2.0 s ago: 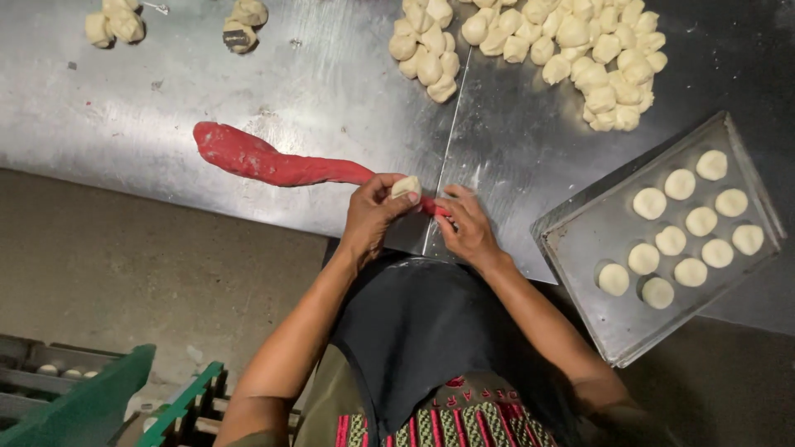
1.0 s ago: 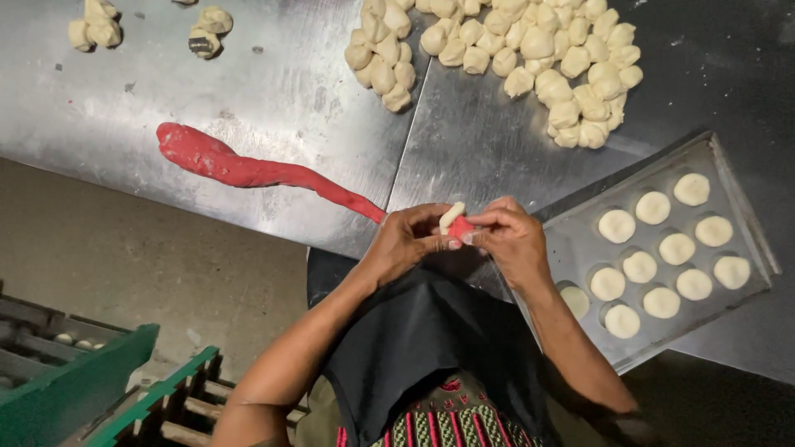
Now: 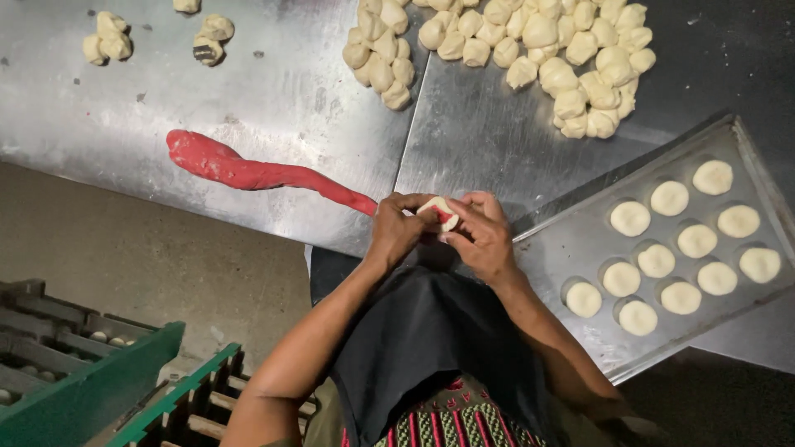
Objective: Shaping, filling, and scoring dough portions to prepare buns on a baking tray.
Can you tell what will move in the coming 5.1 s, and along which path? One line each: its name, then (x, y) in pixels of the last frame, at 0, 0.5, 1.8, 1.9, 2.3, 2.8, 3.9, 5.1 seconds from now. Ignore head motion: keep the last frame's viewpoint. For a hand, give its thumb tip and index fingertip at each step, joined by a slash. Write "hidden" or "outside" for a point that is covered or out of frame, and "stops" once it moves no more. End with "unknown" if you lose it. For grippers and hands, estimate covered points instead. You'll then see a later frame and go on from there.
pale dough bun: (437, 214) (445, 222) (459, 211) (463, 218) (464, 208) (565, 260) (636, 264) (636, 264)
left hand: (436, 212)/(435, 200) (445, 216)/(444, 210) (340, 179)/(354, 159) (312, 184)/(323, 167) (258, 190)/(269, 178) (306, 198)/(315, 186) (286, 171)/(296, 194) outside
right hand: (444, 234)/(446, 202) (455, 227)/(452, 206) (460, 218)/(458, 214) (466, 228)/(462, 211) (476, 165)/(521, 157) (564, 262)/(572, 249) (431, 163)/(419, 149) outside

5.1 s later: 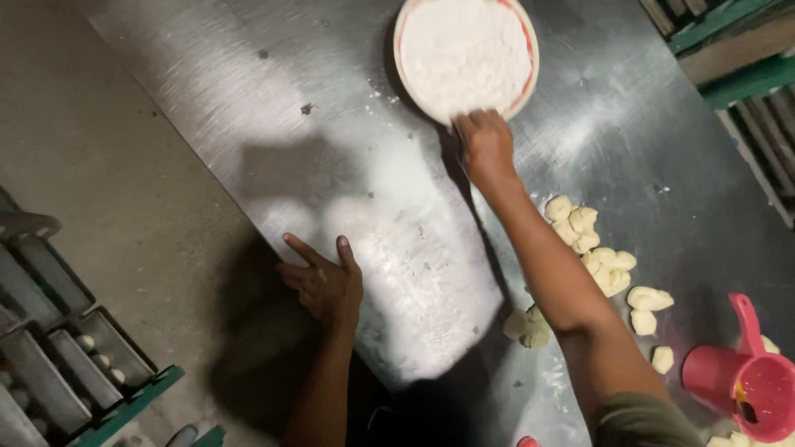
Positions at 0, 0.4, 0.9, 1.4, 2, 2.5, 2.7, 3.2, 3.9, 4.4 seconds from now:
long red dough rope: (528, 442) (528, 442) (528, 442) (528, 442) outside outside (541, 438) outside outside outside
bowl of flour: (466, 56) (491, 172) (535, 164) stops
left hand: (343, 238)/(283, 236) (346, 227)/(283, 227) (353, 195)/(298, 195) (526, 384)/(517, 365) outside outside outside outside outside outside
right hand: (456, 132)/(457, 125) (500, 167)/(498, 165) (610, 299)/(608, 291) outside outside outside outside outside outside outside

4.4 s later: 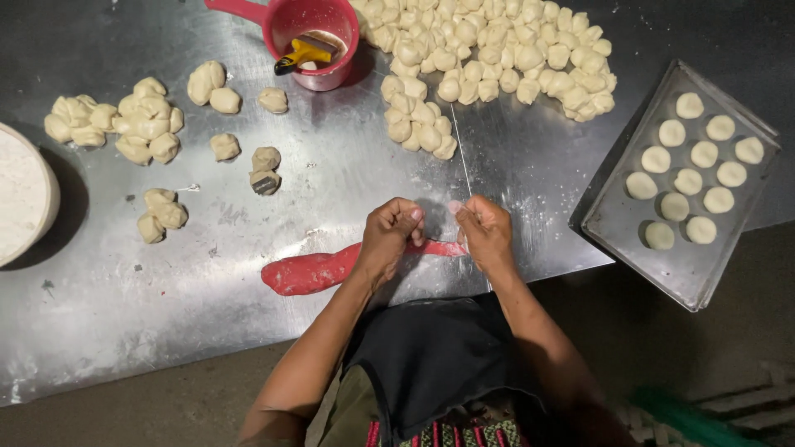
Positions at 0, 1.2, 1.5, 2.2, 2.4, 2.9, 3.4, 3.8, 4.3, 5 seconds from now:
long red dough rope: (354, 257) (354, 257) (354, 257) (332, 267) (335, 280) stops
pale dough bun: hidden (378, 70) (369, 210) (422, 258) (433, 237) (483, 243) (487, 225) (502, 224) (493, 218) (489, 230)
small red dough piece: hidden hidden hidden hidden (488, 228) (499, 246) (504, 223) hidden hidden hidden
left hand: (420, 210)/(421, 217) (380, 61)/(377, 44) (362, 225)/(363, 193) (435, 252)/(432, 250) (435, 242)/(434, 234) (508, 251)/(500, 231) (497, 224)/(489, 217) (503, 234)/(507, 214) (446, 229)/(439, 198) (326, 273)/(328, 262)
right hand: (454, 208)/(461, 224) (477, 274)/(476, 259) (458, 243)/(461, 214) (466, 252)/(455, 246) (500, 241)/(489, 230) (508, 247)/(494, 221) (518, 235)/(506, 211) (517, 225)/(514, 214) (499, 210)/(498, 209) (496, 200)/(517, 188)

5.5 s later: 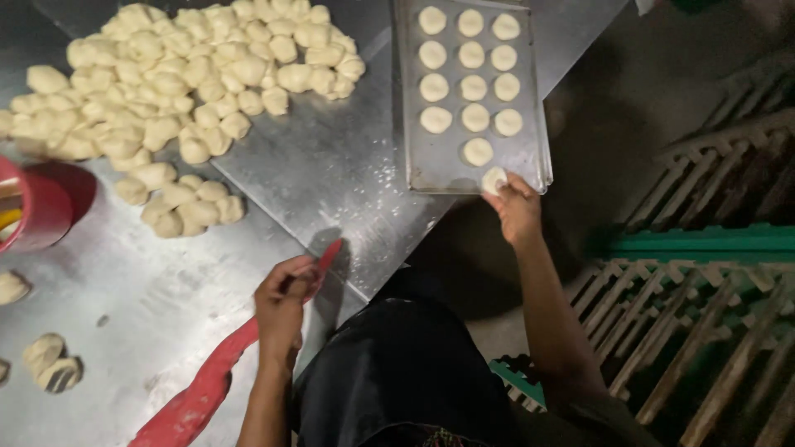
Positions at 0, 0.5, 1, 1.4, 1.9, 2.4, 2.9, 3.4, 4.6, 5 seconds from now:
long red dough rope: (230, 351) (230, 351) (230, 351) (230, 351) (230, 351) (208, 370) (200, 382) (202, 390) stops
pale dough bun: (494, 181) (494, 180) (517, 126) (511, 146) (503, 170) stops
pale dough bun: hidden hidden hidden (334, 75) (269, 289) (126, 426) (158, 411) (289, 302) (349, 253) (322, 294)
small red dough piece: hidden hidden hidden hidden hidden hidden (300, 289) (343, 238) (358, 233) hidden
left hand: (307, 276)/(308, 260) (490, 211)/(489, 168) (483, 164)/(477, 136) (329, 307)/(319, 300) (302, 255)/(283, 235) (223, 344)/(210, 323) (245, 325)/(246, 320) (354, 269)/(317, 237) (373, 248)/(343, 226) (357, 284)/(336, 234)
right hand: (500, 184)/(497, 173) (488, 196)/(501, 169) (512, 134)/(512, 113) (320, 101)/(318, 56) (332, 267)/(281, 231) (320, 264)/(300, 253) (307, 286)/(296, 283) (358, 242)/(337, 234) (365, 228)/(352, 219) (357, 250)/(348, 239)

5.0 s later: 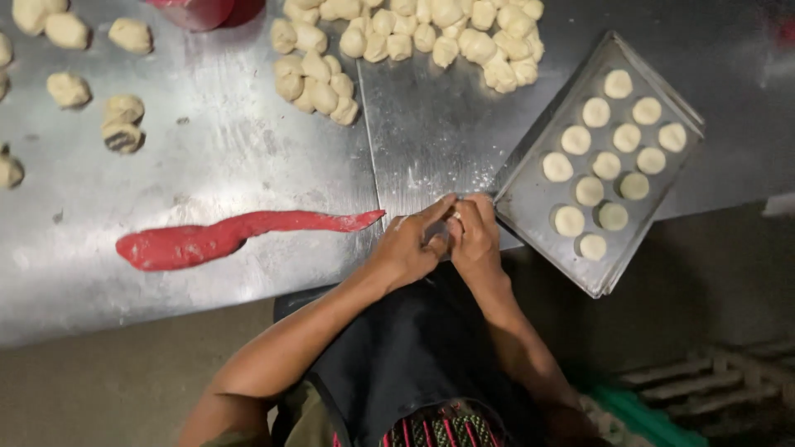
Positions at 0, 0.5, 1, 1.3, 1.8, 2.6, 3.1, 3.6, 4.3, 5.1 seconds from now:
pale dough bun: (452, 219) (424, 214) (414, 225) (409, 226) (566, 221) (562, 202) stops
left hand: (435, 241)/(447, 192) (310, 226)/(324, 197) (281, 206)/(289, 190) (313, 204)/(320, 189) (481, 247)/(488, 237) (553, 266)/(562, 232) (550, 264)/(564, 244) (464, 142)/(453, 147) (455, 160)/(441, 165) (457, 160)/(442, 163)
right hand: (453, 216)/(456, 202) (430, 220)/(431, 212) (418, 185)/(456, 169) (412, 183)/(446, 165) (550, 230)/(567, 214) (565, 271)/(578, 249) (595, 241)/(619, 218) (667, 104)/(687, 89) (640, 47)/(678, 33) (593, 110)/(633, 90)

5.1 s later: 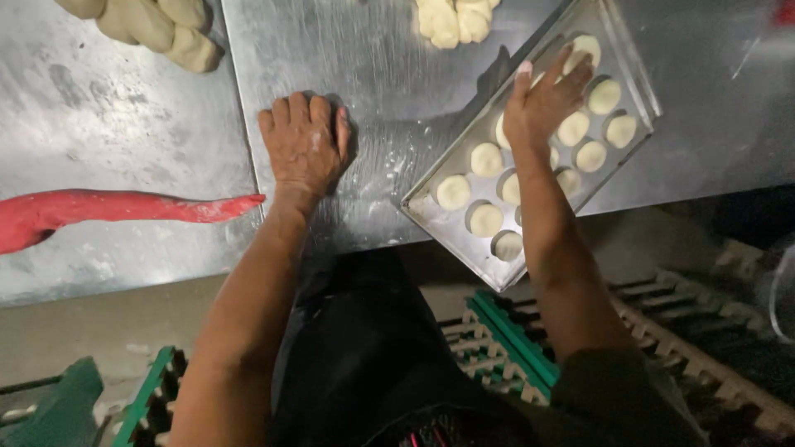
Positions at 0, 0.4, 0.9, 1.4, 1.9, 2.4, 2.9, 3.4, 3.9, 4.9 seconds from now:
left hand: (343, 113)/(322, 114) (341, 111)/(322, 110) (346, 122)/(327, 119) (345, 126)/(327, 134) (353, 124)/(334, 135) (354, 126)/(334, 138) (354, 135)/(339, 142) (347, 131)/(334, 140) (349, 122)/(336, 119) (337, 92)/(320, 89)
right hand: (531, 71)/(580, 53) (484, 107)/(531, 84) (480, 174)/(522, 142) (529, 148)/(577, 123) (559, 116)/(608, 94) (590, 93)/(634, 76) (639, 74)/(670, 58) (616, 120)/(649, 115) (597, 135)/(637, 124) (548, 183)/(582, 178)

